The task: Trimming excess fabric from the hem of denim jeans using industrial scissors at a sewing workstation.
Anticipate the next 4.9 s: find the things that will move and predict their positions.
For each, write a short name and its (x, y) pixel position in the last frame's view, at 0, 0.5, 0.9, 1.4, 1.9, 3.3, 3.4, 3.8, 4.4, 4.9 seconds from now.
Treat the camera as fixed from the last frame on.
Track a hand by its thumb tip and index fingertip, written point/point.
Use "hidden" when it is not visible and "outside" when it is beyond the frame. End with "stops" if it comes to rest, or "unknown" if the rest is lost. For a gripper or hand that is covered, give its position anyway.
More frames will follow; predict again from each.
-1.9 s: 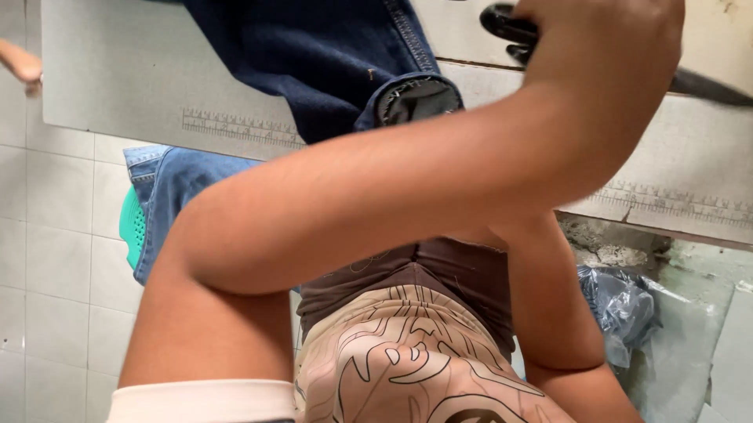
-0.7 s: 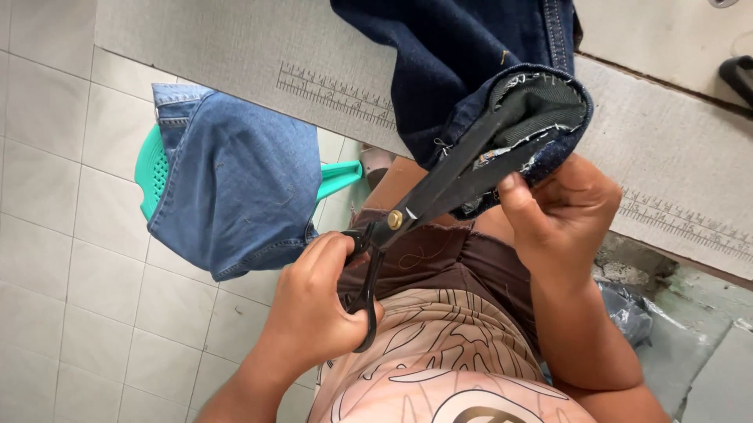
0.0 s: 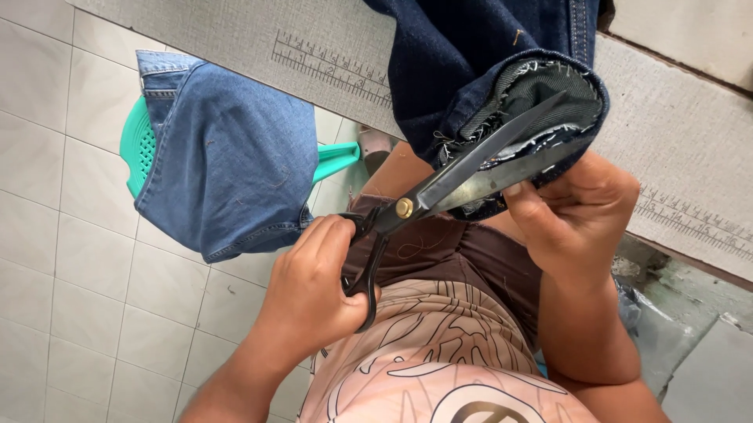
dark blue denim jeans: (494, 65) (488, 73) (480, 77) (482, 69) (465, 61) (449, 79) (446, 82) (454, 70) (460, 37) (469, 20)
large black tailor's scissors: (414, 203) (414, 204) (420, 196) (408, 195) (360, 214) (361, 204) (364, 201) (376, 193) (372, 206) (377, 206)
left hand: (354, 280)/(351, 243) (341, 277)/(349, 260) (348, 272)/(358, 249) (348, 257)/(345, 261) (285, 275)/(291, 266) (285, 276)/(295, 266) (291, 271)/(299, 253) (296, 263)/(312, 243) (308, 247)/(315, 236) (326, 235)/(331, 240)
right hand: (509, 175)/(512, 166) (518, 170)/(519, 160) (504, 176)/(507, 177) (504, 166)/(506, 156) (491, 169)/(490, 143) (465, 167)/(469, 158) (465, 169)/(467, 160) (474, 169)/(479, 179) (473, 177)/(471, 168) (478, 188)/(492, 175)

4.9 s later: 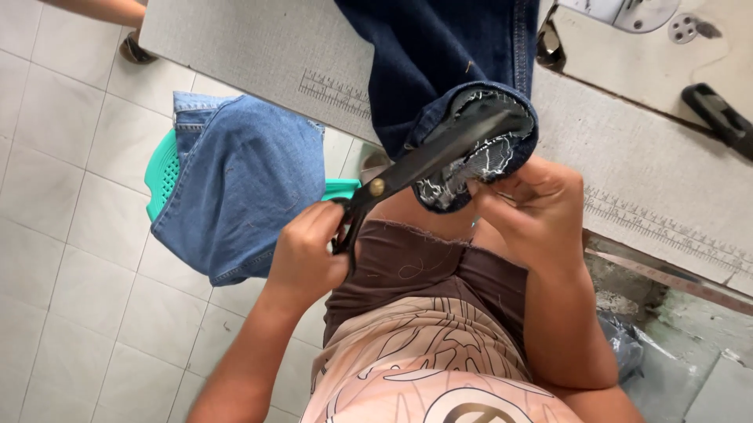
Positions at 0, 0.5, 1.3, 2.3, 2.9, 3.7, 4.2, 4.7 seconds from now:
dark blue denim jeans: (453, 59) (472, 62) (480, 65) hidden outside (540, 28) (611, 16) (603, 43)
large black tailor's scissors: (385, 182) (575, 166) outside outside stops
left hand: (336, 237)/(340, 239) (480, 273)/(427, 250) outside unknown
right hand: (466, 189)/(476, 175) (477, 229)/(483, 215) (532, 251)/(531, 261) (586, 167)/(638, 155) (529, 133)/(537, 142) (536, 127)/(540, 134) (535, 80)/(541, 92) (527, 104)/(532, 106)

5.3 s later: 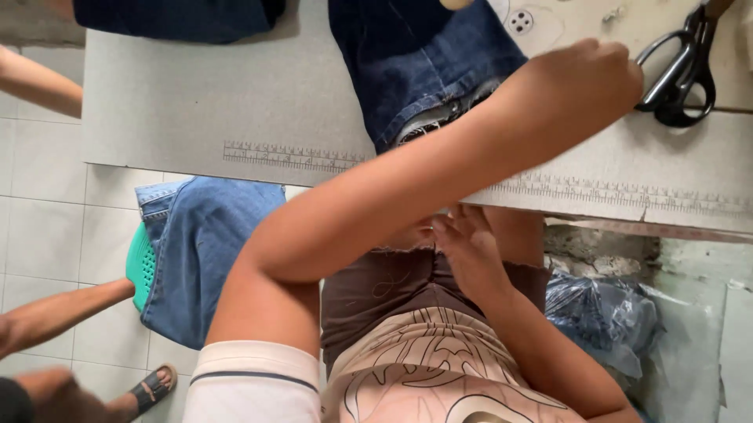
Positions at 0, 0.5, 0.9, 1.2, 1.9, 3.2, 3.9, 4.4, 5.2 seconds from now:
dark blue denim jeans: (418, 53) (418, 53) (418, 53) (418, 53) (421, 34) (420, 26) (411, 34) (407, 42) (412, 40)
small black thread snips: (480, 139) (401, 187) (408, 180) (419, 197) (586, 151) stops
left hand: (584, 81)/(595, 102) (409, 190)/(404, 184) (419, 182)/(406, 193) (444, 188)/(438, 190) (410, 177)/(439, 133) (431, 166)/(421, 164) (434, 175)/(418, 159) (384, 169)/(382, 173) (479, 153)/(488, 127)
right hand: (439, 221)/(442, 193) (447, 234)/(427, 234) (435, 246)/(419, 241) (469, 272)/(452, 263) (450, 141)/(455, 150) (464, 153)/(455, 166) (437, 183)/(438, 160) (429, 191)/(427, 157) (398, 225)/(436, 177)

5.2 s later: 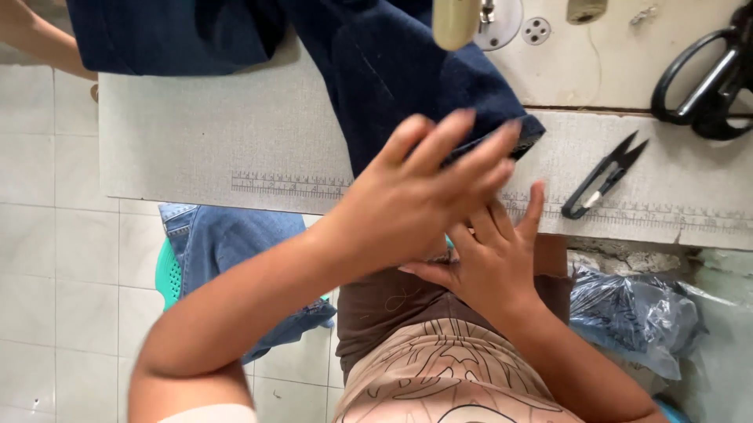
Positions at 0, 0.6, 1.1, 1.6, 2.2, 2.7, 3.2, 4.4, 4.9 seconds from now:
dark blue denim jeans: (406, 76) (395, 72) (391, 69) (378, 46) (391, 44) (386, 44) (393, 49) (396, 86) (393, 77)
large black tailor's scissors: (715, 73) (734, 117) (689, 146) (409, 266) (426, 167) (422, 171) (415, 163) (719, 113) (697, 85)
left hand: (481, 191)/(491, 163) outside (724, 185)/(668, 176) (465, 225)/(436, 216) (476, 142)/(467, 137) (465, 156)/(445, 161) (462, 134)/(443, 148) (718, 159)/(702, 104) (696, 77)/outside
right hand: (401, 260)/(440, 207) (406, 251)/(442, 211) (399, 241)/(430, 188) (399, 261)/(426, 193) (399, 270)/(426, 206) (409, 271)/(425, 215) (405, 266)/(427, 214) (402, 270)/(438, 248) (422, 270)/(433, 215)

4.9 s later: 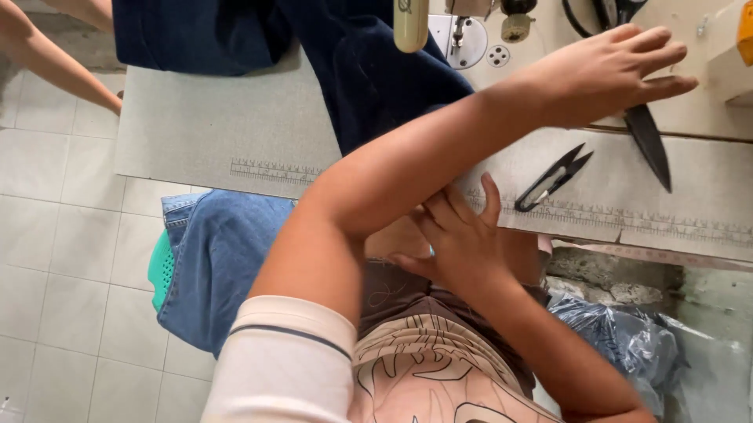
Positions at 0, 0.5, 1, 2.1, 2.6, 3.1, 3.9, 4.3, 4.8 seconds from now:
dark blue denim jeans: (376, 76) (379, 72) (382, 67) (380, 68) (379, 58) (359, 30) stops
large black tailor's scissors: (632, 100) (611, 76) stops
left hand: (633, 95)/(686, 80) (398, 194)/(405, 185) (400, 181)/(398, 188) (397, 171)/(406, 163) (405, 170)/(405, 165) (400, 179)/(399, 184) (398, 181)/(405, 184) (393, 182)/(403, 188) (401, 173)/(411, 168)
right hand: (395, 252)/(407, 200) (448, 185)/(423, 165) (435, 179)/(421, 157) (427, 154)/(423, 154) (425, 175)/(423, 168) (427, 178)/(422, 172) (435, 189)/(426, 177) (437, 189)/(427, 175) (430, 173)/(428, 173)

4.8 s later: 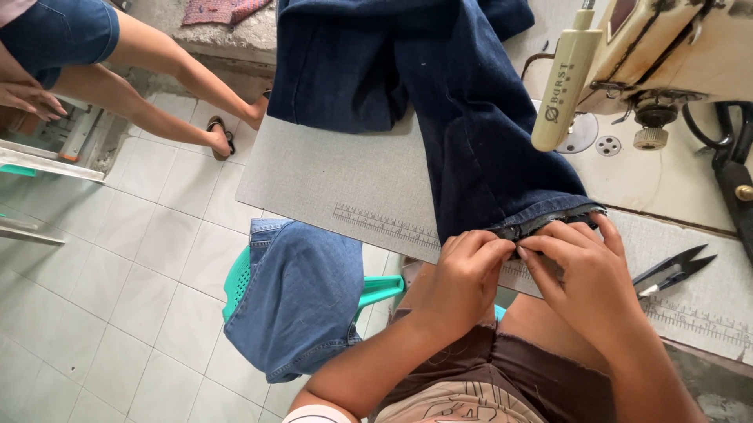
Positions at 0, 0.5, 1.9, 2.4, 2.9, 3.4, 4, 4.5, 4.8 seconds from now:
dark blue denim jeans: (476, 123) (473, 126) (487, 154) (483, 152) (485, 153) (484, 154) (490, 155) (496, 149) (496, 158)
left hand: (503, 253)/(512, 249) (497, 251)/(504, 249) (497, 246)/(508, 245) (495, 248)/(506, 246) (498, 246)/(508, 244) (502, 244)/(511, 242) (502, 255)/(504, 242) (450, 192)/(468, 179) (476, 236)/(486, 233)
right hand: (526, 254)/(523, 252) (525, 248)/(522, 249) (630, 219)/(607, 245) (592, 235)/(586, 242) (567, 242)/(570, 229) (561, 231)/(565, 238) (528, 267)/(515, 248) stops

